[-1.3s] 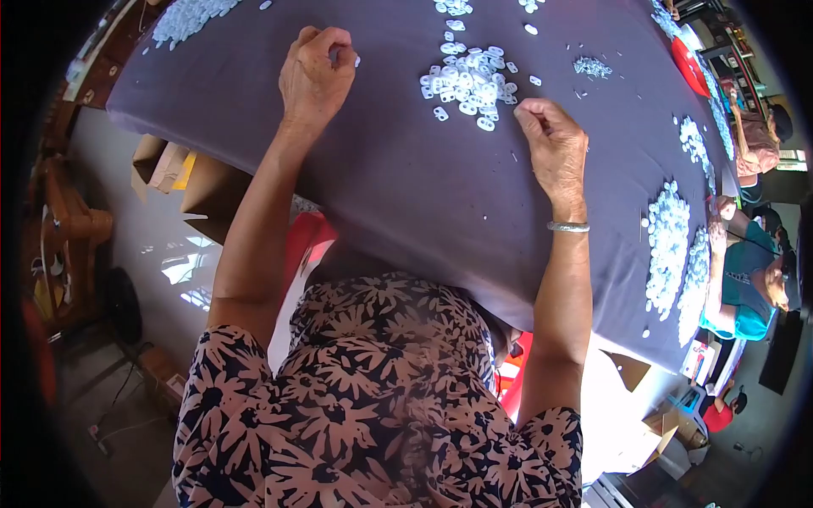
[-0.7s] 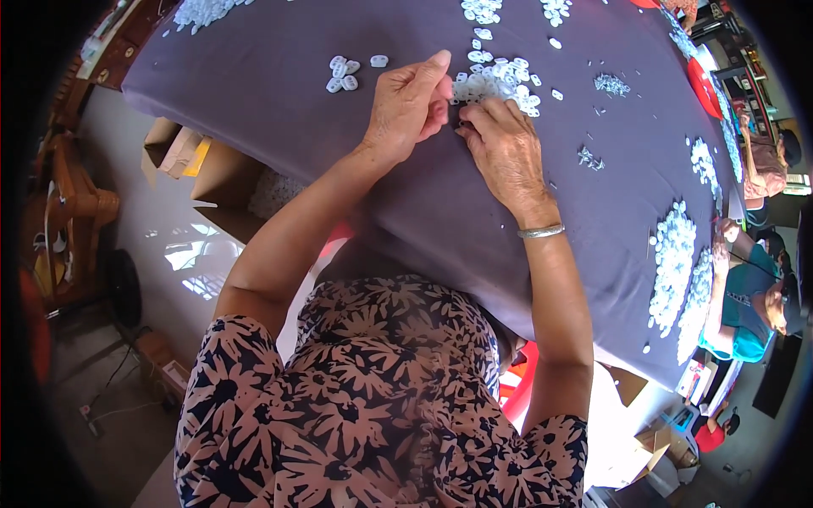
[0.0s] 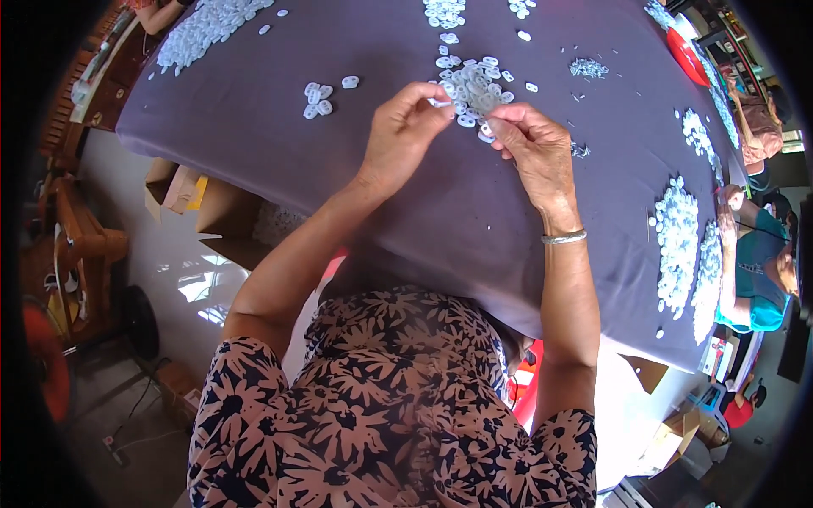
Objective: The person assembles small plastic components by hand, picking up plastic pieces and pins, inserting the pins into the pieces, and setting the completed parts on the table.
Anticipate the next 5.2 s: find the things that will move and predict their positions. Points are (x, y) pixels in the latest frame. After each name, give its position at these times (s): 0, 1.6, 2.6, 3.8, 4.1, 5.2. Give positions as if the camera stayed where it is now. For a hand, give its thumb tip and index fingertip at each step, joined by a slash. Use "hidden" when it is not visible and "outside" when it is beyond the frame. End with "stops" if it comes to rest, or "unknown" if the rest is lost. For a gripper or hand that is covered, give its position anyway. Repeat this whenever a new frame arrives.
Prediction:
white oval plastic piece: (486, 126) (427, 109) (443, 134) (465, 134) (467, 135) (489, 147)
small metal pin: hidden hidden hidden hidden (532, 161) (484, 126)
left hand: (448, 103)/(447, 112) (436, 124)/(440, 91) (448, 137)/(446, 98) (463, 134)/(462, 109) (467, 134)/(466, 108) (478, 151)/(486, 120)
right hand: (491, 122)/(490, 119) (459, 126)/(468, 138) (474, 120)/(475, 133) (576, 145)/(578, 143) (539, 155)/(544, 152) (496, 132)/(490, 132)

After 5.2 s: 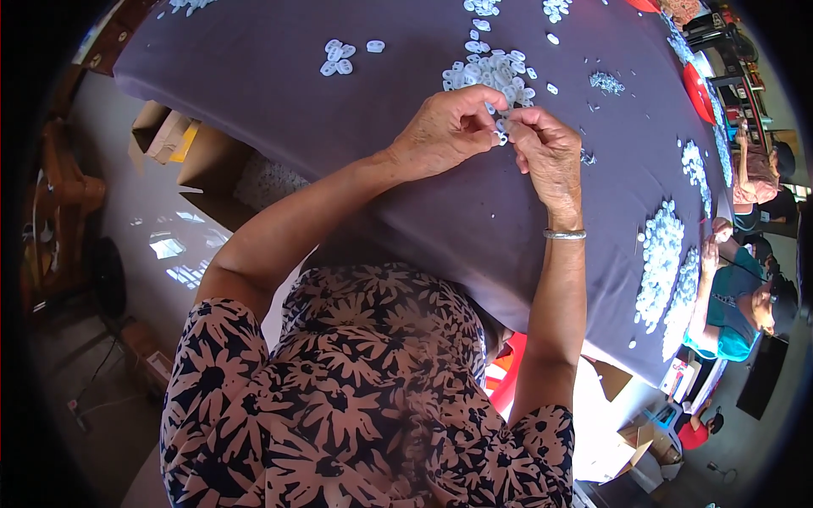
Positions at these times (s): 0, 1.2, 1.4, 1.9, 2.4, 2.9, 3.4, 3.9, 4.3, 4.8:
white oval plastic piece: (500, 137) (494, 135) (495, 133) (466, 100) (466, 95) (467, 94) (479, 99) (480, 93) (477, 89) (496, 141)
small metal pin: (502, 116) (492, 131) (495, 129) hidden hidden hidden (475, 94) (475, 89) (486, 109) (498, 133)
white oval plastic piece: hidden hidden hidden (505, 126) (484, 115) (483, 128) (477, 113) (484, 125) (490, 135) (515, 120)
left hand: (492, 139)/(505, 111) (485, 133)/(486, 106) (489, 134)/(487, 108) (463, 104)/(466, 79) (458, 95)/(459, 72) (458, 94)/(461, 73) (474, 98)/(476, 74) (477, 95)/(477, 72) (473, 91)/(473, 71) (489, 139)/(494, 115)
right hand: (513, 123)/(507, 122) (500, 125)/(495, 128) (502, 123)/(497, 127) (534, 112)/(528, 113) (490, 116)/(496, 106) (486, 129)/(490, 121) (487, 121)/(491, 116) (495, 127)/(492, 117) (495, 134)/(500, 129) (526, 117)/(521, 108)

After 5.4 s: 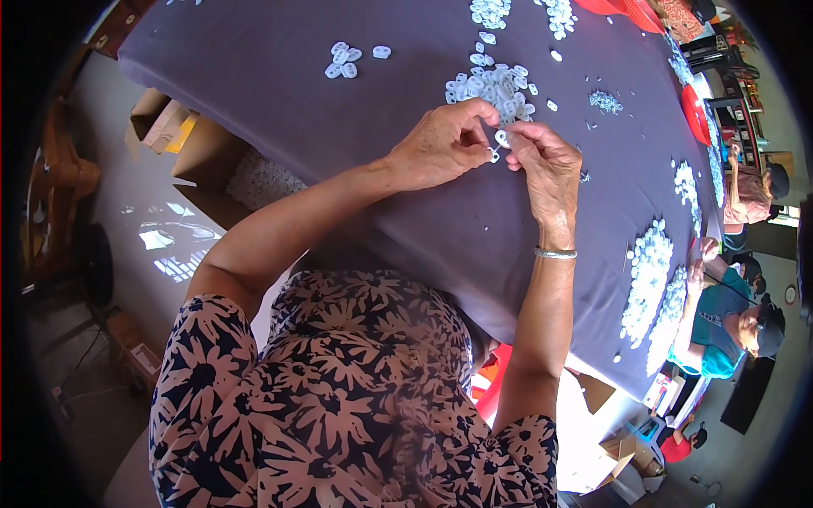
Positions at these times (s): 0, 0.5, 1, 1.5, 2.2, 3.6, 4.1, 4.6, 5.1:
white oval plastic piece: (493, 155) (495, 155) (494, 153) (495, 149) (498, 140) (495, 150) (484, 142) (475, 135) (373, 58)
white oval plastic piece: (502, 138) (502, 140) (499, 139) (493, 141) (498, 138) (494, 150) (483, 141) (473, 134) (373, 58)
left hand: (484, 153)/(495, 128) (485, 153)/(496, 127) (483, 150)/(493, 129) (484, 150)/(493, 125) (487, 138)/(494, 124) (490, 140)/(511, 126) (481, 146)/(509, 127) (455, 116)/(473, 104) (364, 49)/(371, 42)
right hand: (513, 135)/(508, 128) (513, 135)/(508, 128) (507, 137)/(504, 129) (501, 143)/(498, 135) (492, 152)/(499, 136) (474, 154)/(496, 147) (473, 153)/(488, 153) (459, 143)/(485, 139) (508, 133)/(516, 147)

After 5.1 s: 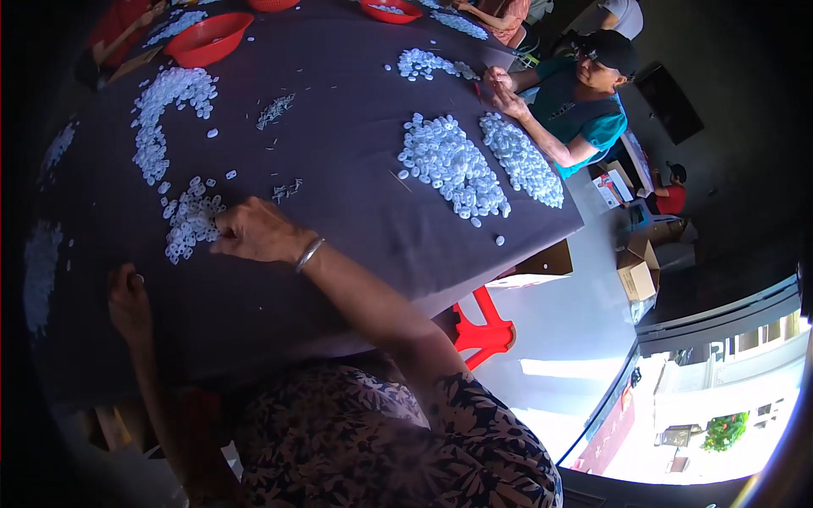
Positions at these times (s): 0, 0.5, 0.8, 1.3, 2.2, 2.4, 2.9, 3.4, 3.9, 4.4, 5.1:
left hand: (130, 276)/(129, 267) (159, 263)/(161, 258) (165, 260)/(177, 281) (143, 257)/(159, 280) (150, 258)/(163, 276) (152, 257)/(164, 276) unknown
right hand: (213, 241)/(231, 237) (232, 265)/(239, 249) (231, 259)/(240, 247) (222, 262)/(235, 238) (231, 251)/(242, 238) (232, 251)/(242, 239) (235, 231)/(244, 230) (231, 193)/(245, 213) (238, 172)/(252, 208) (261, 210)/(268, 206) (257, 223)/(257, 221)

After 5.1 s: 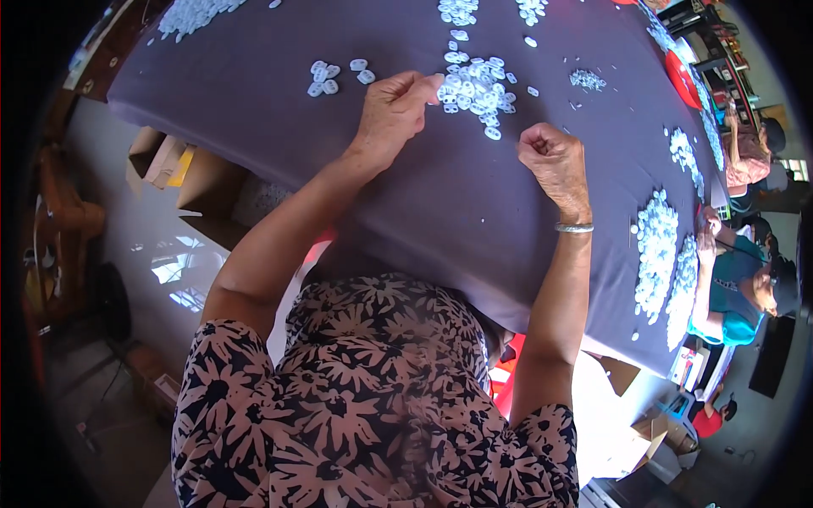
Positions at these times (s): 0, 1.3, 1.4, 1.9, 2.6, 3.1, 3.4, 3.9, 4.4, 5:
white oval plastic piece: hidden (492, 120) (488, 119) (496, 127) (487, 138) (479, 134) (484, 135) (483, 135) (480, 131) (475, 130)
left hand: (440, 78)/(434, 104) (451, 86)/(442, 111) (452, 89)/(443, 112) (475, 124)/(479, 96) (483, 138)/(492, 109) (476, 134)/(483, 104) (478, 133)/(485, 104) (480, 130)/(484, 108) (476, 131)/(476, 109) (472, 126)/(476, 101)
right hand: (521, 148)/(524, 147) (508, 121)/(507, 111) (495, 126)/(496, 113) (498, 133)/(504, 119) (495, 134)/(488, 123) (486, 133)/(485, 133) (493, 131)/(488, 129) (486, 131)/(486, 123) (488, 133)/(485, 137) (521, 121)/(520, 118)

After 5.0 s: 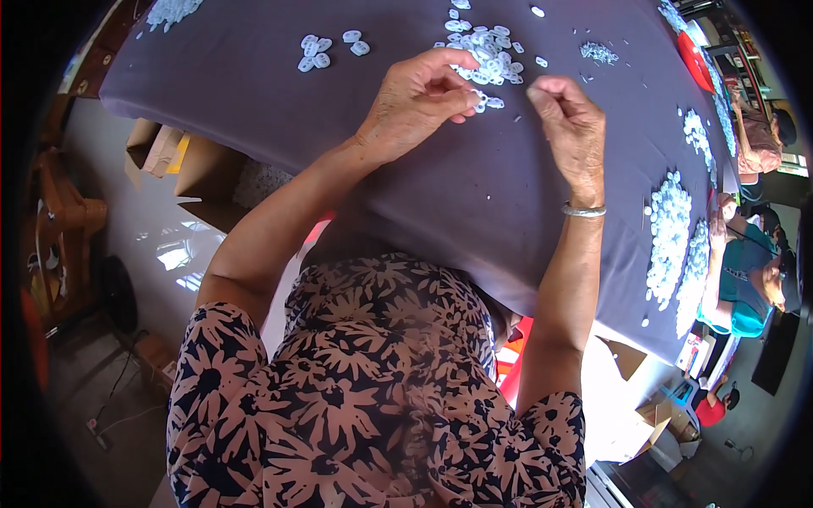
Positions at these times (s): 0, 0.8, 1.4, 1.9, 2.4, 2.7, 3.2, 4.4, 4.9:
white oval plastic piece: (479, 102) (477, 105) (488, 108) (488, 114) (486, 115) (483, 116) (475, 104) (467, 87) (477, 102)
small metal pin: (517, 118) (511, 116) (491, 101) (487, 107) (483, 109) (482, 111) (472, 96) hidden hidden
white oval plastic piece: hidden hidden hidden hidden hidden hidden hidden (467, 116) (505, 90)
left hand: (475, 97)/(479, 70) (476, 103)/(477, 78) (482, 107)/(483, 86) (481, 113)/(483, 88) (480, 115)/(480, 89) (478, 115)/(475, 89) (469, 101)/(470, 81) (458, 87)/(461, 68) (466, 99)/(471, 76)
right hand: (528, 93)/(527, 89) (515, 115)/(520, 116) (505, 98)/(499, 97) (496, 100)/(491, 96) (490, 102)/(490, 102) (485, 103)/(487, 103) (521, 85)/(516, 88) (475, 120)/(476, 106) (509, 91)/(507, 81)

